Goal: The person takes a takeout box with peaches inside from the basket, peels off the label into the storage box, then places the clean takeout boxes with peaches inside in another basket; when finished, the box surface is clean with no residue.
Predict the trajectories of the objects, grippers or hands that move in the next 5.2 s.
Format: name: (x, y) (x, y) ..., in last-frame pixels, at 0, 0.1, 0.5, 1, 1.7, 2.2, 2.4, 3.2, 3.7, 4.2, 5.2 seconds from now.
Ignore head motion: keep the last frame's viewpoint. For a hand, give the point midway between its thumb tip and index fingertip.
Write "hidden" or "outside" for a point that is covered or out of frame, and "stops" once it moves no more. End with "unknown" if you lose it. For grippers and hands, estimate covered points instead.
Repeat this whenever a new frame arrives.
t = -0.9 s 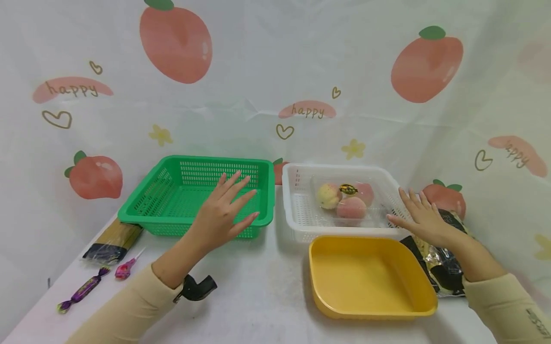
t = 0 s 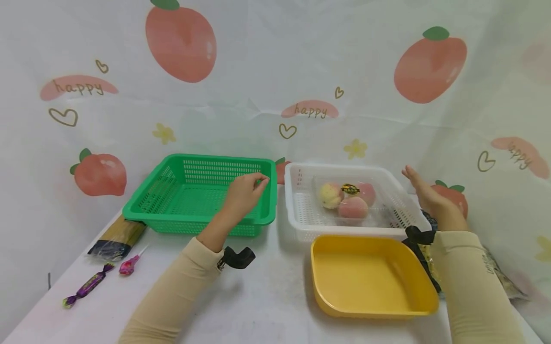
clear plastic takeout box of peaches: (348, 201) (348, 201) (348, 201) (348, 201) (348, 201) (347, 200) (347, 200) (348, 200) (348, 200) (348, 198) (345, 189)
left hand: (266, 181) (271, 180) (291, 177) (302, 177) (314, 172) (319, 180) (319, 183) (318, 187) (318, 187) (315, 184) (311, 175)
right hand: (407, 170) (410, 169) (404, 175) (402, 192) stops

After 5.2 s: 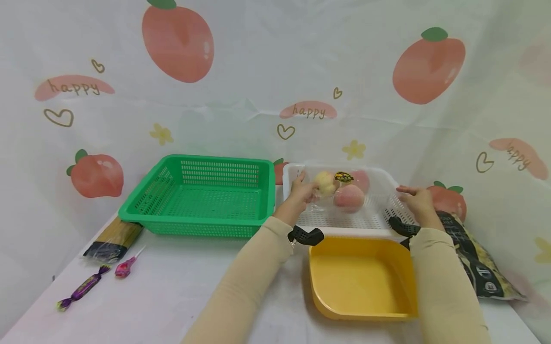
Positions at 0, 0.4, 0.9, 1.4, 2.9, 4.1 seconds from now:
clear plastic takeout box of peaches: (343, 190) (342, 186) (341, 181) (340, 177) (291, 228) (259, 278)
left hand: (310, 176) (306, 172) (300, 169) (288, 170) (232, 211) (199, 254)

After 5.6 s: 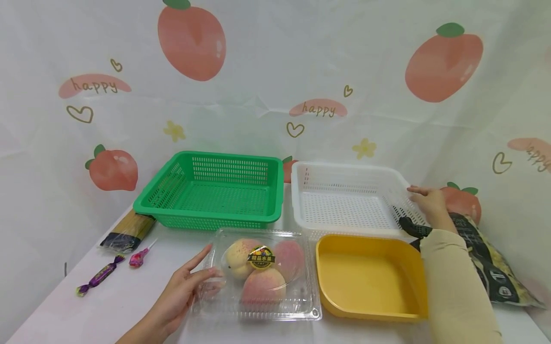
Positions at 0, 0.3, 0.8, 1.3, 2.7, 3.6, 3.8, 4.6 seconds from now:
left hand: (207, 256) (209, 257) (213, 239) (234, 247) unknown
right hand: (411, 193) (411, 193) (411, 193) (402, 190) (277, 229) (259, 255) stops

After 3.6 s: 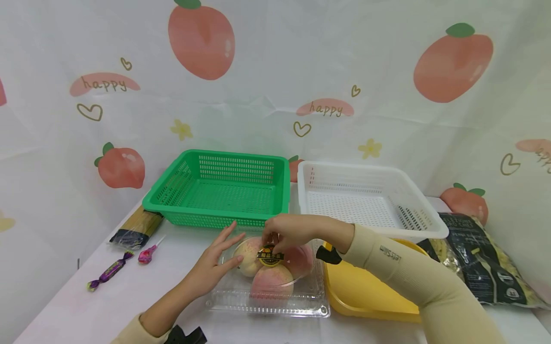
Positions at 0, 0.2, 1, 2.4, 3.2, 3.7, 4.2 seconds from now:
black and gold label sticker: (270, 255) (271, 256) (271, 255) (275, 253) (281, 253) (305, 247) (323, 248)
right hand: (266, 253) (265, 252) (266, 250) (276, 247) (287, 249) (306, 240) (321, 244)

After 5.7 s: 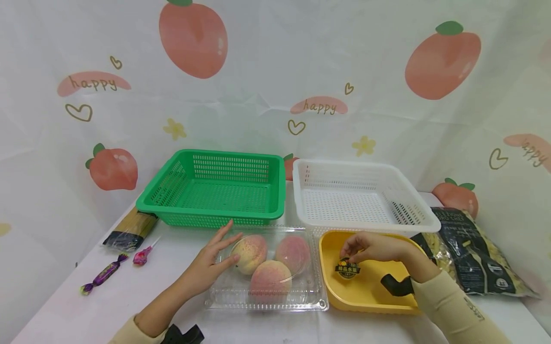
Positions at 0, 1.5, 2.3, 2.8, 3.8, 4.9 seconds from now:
right hand: (345, 264) (325, 231) (273, 170) (265, 160) (269, 172) (275, 174)

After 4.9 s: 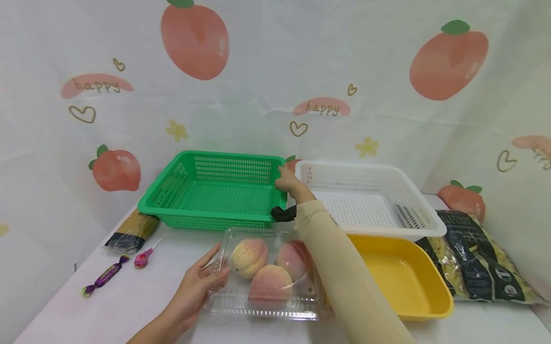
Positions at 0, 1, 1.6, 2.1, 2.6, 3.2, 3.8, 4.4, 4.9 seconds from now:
clear plastic takeout box of peaches: (267, 271) (254, 287) (218, 277) (199, 244) (201, 188) (217, 166) (223, 157) (229, 165) (239, 177)
left hand: (220, 257) (199, 269) (149, 272) (121, 246) (132, 180) (159, 148) (177, 138) (191, 145) (205, 154)

